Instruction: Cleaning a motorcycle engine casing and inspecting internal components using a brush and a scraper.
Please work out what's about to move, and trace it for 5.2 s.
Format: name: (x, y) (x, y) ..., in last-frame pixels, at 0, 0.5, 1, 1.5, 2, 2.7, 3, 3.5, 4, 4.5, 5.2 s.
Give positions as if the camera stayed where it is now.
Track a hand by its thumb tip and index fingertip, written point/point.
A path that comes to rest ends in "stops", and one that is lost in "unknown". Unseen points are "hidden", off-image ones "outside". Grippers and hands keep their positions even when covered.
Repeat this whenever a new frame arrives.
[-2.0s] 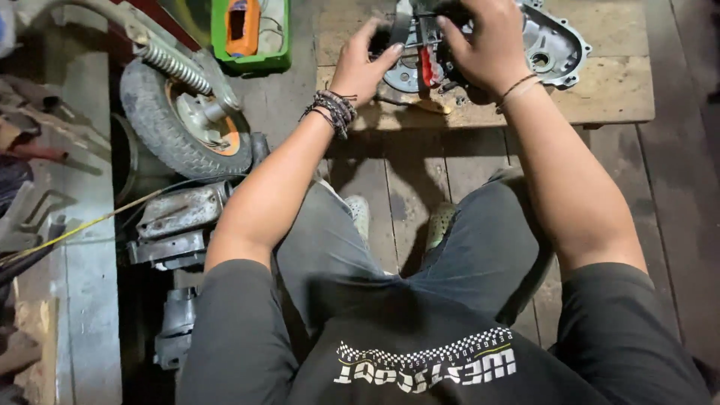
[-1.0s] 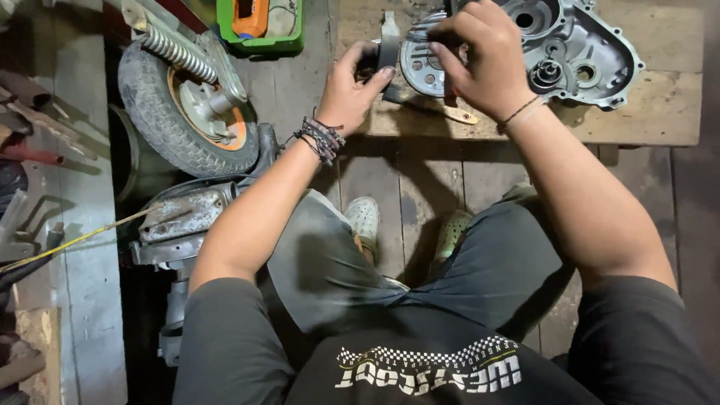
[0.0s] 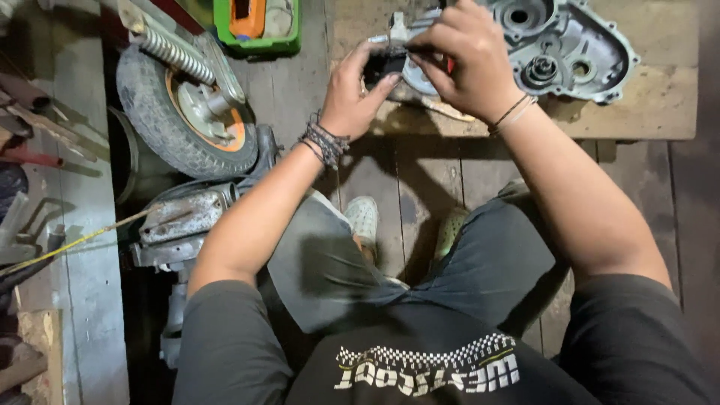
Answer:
curved metal brake shoe: (391, 56) (391, 53) (381, 45) (370, 36) (359, 44) (408, 75) (407, 72) (396, 66) (381, 44) (381, 50) (389, 51)
small dark scraper tool: (405, 48) (414, 46) (417, 36) (428, 30) (426, 32) (424, 39) (425, 32) (415, 50) (430, 25) (428, 26) (407, 47)
left hand: (392, 76)/(386, 49) (389, 78)/(381, 56) (382, 70)/(375, 49) (372, 61)/(370, 36) (320, 28)/(335, 13) (386, 76)/(389, 30) (395, 88)/(406, 63) (391, 84)/(389, 60) (376, 67)/(377, 38) (378, 69)/(372, 34) (388, 75)/(386, 44)
right hand: (422, 54)/(420, 43) (427, 55)/(419, 44) (429, 43)/(425, 37) (444, 40)/(445, 32) (434, 45)/(431, 37) (436, 50)/(432, 48) (440, 43)/(439, 38) (428, 54)/(422, 42) (451, 36)/(453, 26) (454, 34)/(452, 26) (427, 54)/(421, 42)

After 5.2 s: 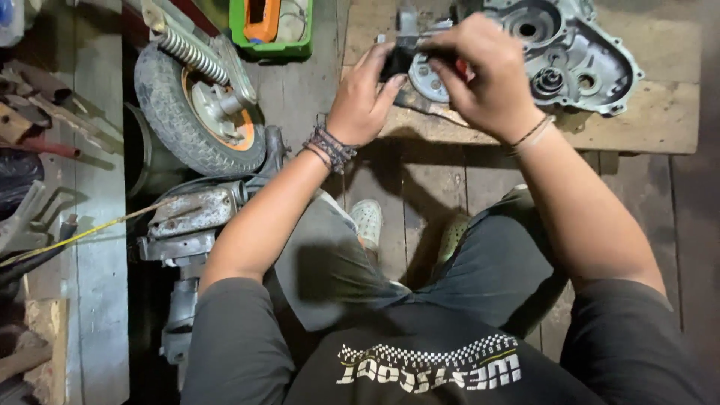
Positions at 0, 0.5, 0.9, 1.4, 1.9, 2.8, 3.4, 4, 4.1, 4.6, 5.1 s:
curved metal brake shoe: (399, 54) (387, 49) (392, 50) (398, 59) (396, 63) (386, 49) (393, 57) (384, 51) (385, 50) (373, 62) (373, 62)
small dark scraper tool: (419, 49) (436, 42) (443, 39) (436, 35) (422, 51) (431, 44) (411, 50) (426, 44) (443, 29) (431, 42) (426, 44)
left hand: (397, 78)/(396, 46) (387, 71)/(385, 41) (392, 74)/(391, 46) (393, 82)/(392, 52) (389, 83)/(392, 67) (382, 72)/(378, 43) (389, 78)/(387, 47) (376, 72)/(390, 53) (371, 72)/(379, 54) (364, 80)/(371, 65) (369, 85)/(371, 72)
right hand: (438, 57)/(433, 45) (452, 53)/(439, 42) (457, 51)/(446, 36) (455, 50)/(443, 36) (445, 58)/(433, 48) (453, 48)/(441, 42) (439, 56)/(427, 43) (443, 54)/(433, 29) (456, 42)/(452, 22) (448, 54)/(440, 27) (446, 57)/(438, 32)

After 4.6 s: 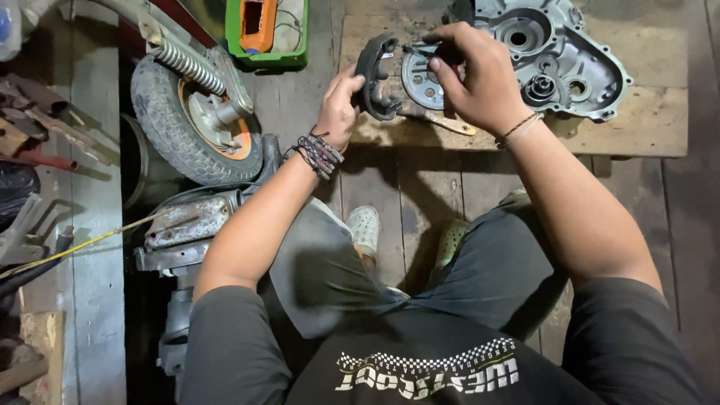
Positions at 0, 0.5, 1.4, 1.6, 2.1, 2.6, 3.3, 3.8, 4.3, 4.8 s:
curved metal brake shoe: (368, 70) (368, 70) (369, 70) (369, 71) (368, 73) (369, 73) (372, 78) (383, 80) (374, 82) (384, 84)
small dark scraper tool: (423, 51) (418, 53) (419, 59) (419, 60) (417, 57) (414, 56) (424, 46) (403, 66) (429, 65) (416, 66)
left hand: (359, 88)/(365, 74) (364, 93)/(365, 80) (362, 85)/(367, 69) (366, 90)/(369, 73) (367, 91)/(368, 76) (363, 84)/(371, 67) (368, 92)/(366, 73) (375, 94)/(380, 75) (371, 97)/(379, 87) (376, 88)/(384, 95)
right hand: (440, 62)/(431, 37) (438, 65)/(430, 41) (438, 66)/(430, 47) (440, 67)/(432, 48) (438, 64)/(427, 43) (435, 64)/(425, 41) (441, 60)/(431, 46) (424, 78)/(417, 62) (440, 75)/(434, 62) (428, 77)/(425, 58)

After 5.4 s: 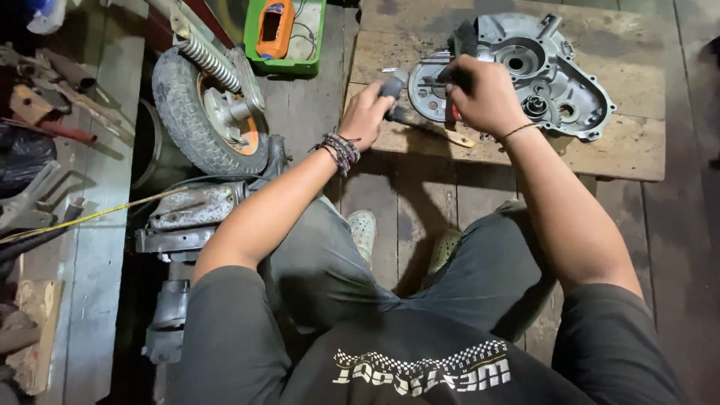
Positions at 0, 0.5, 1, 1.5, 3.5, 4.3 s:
curved metal brake shoe: (390, 90) (409, 106) (409, 107) (401, 115) (399, 113) (393, 110)
small dark scraper tool: (441, 80) (438, 79) (433, 97) (450, 103) hidden hidden
left hand: (390, 101)/(395, 97) (405, 117)/(406, 115) (409, 118)/(408, 112) (408, 128)/(403, 120) (388, 105)/(408, 99) (385, 94)/(403, 86)
right hand: (454, 88)/(448, 79) (445, 95)/(441, 83) (438, 111)/(439, 95) (450, 118)/(445, 105) unknown

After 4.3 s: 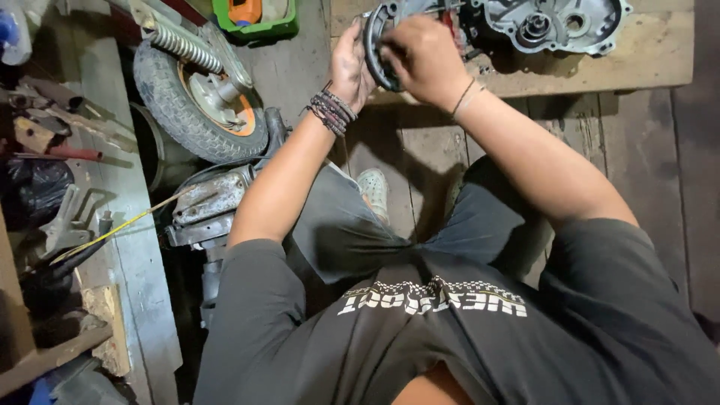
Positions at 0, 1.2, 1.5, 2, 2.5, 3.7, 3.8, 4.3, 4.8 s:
curved metal brake shoe: (372, 47) (371, 59) (372, 61) (370, 68) (369, 57) (369, 54) (373, 56) (371, 67) (370, 71)
left hand: (361, 30)/(379, 17) (347, 14)/(389, 13) (346, 14)/(388, 19) (348, 16)/(396, 30) (346, 15)/(379, 24) (352, 9)/(387, 20) (354, 11)/(389, 16) (351, 23)/(387, 30) (354, 26)/(387, 36)
right hand: (396, 39)/(391, 31) (405, 45)/(388, 37) (400, 49)/(385, 40) (397, 48)/(386, 42) (431, 14)/(427, 11) (399, 28)/(390, 23) (404, 20)/(396, 14) (392, 41)/(394, 42) (380, 60)/(380, 59)

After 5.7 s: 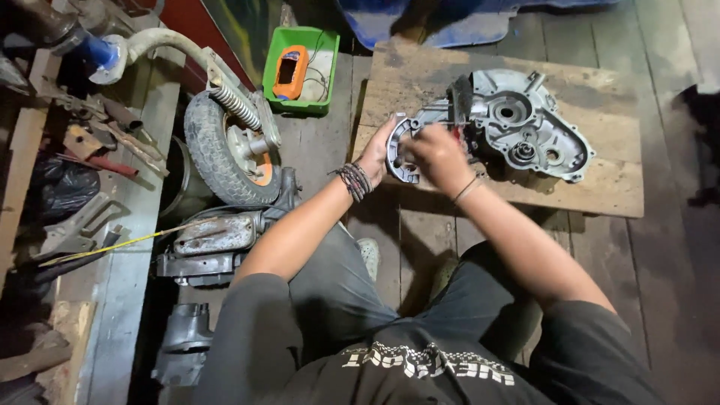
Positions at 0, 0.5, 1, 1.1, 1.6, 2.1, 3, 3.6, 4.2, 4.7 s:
curved metal brake shoe: (393, 152) (389, 154) (391, 153) (390, 151) (382, 141) (392, 137) (391, 142) (392, 155) stops
small dark scraper tool: hidden hidden hidden hidden (440, 100) (418, 110) (438, 111) (431, 126) (448, 125) (430, 133)
left hand: (391, 118)/(408, 128) (391, 115)/(406, 133) (395, 114)/(400, 128) (394, 115)/(398, 127) (376, 104)/(394, 118) (385, 110)/(402, 121) (388, 110)/(403, 124) (396, 120)/(403, 123) (403, 126)/(410, 127) (406, 127)/(408, 123)
right hand: (410, 141)/(407, 142) (409, 143)/(407, 145) (417, 131)/(414, 133) (406, 144)/(403, 144) (444, 106)/(440, 97) (421, 115)/(419, 111) (442, 119)/(444, 107) (440, 132)/(438, 124) (453, 130)/(453, 122) (439, 138)/(438, 131)

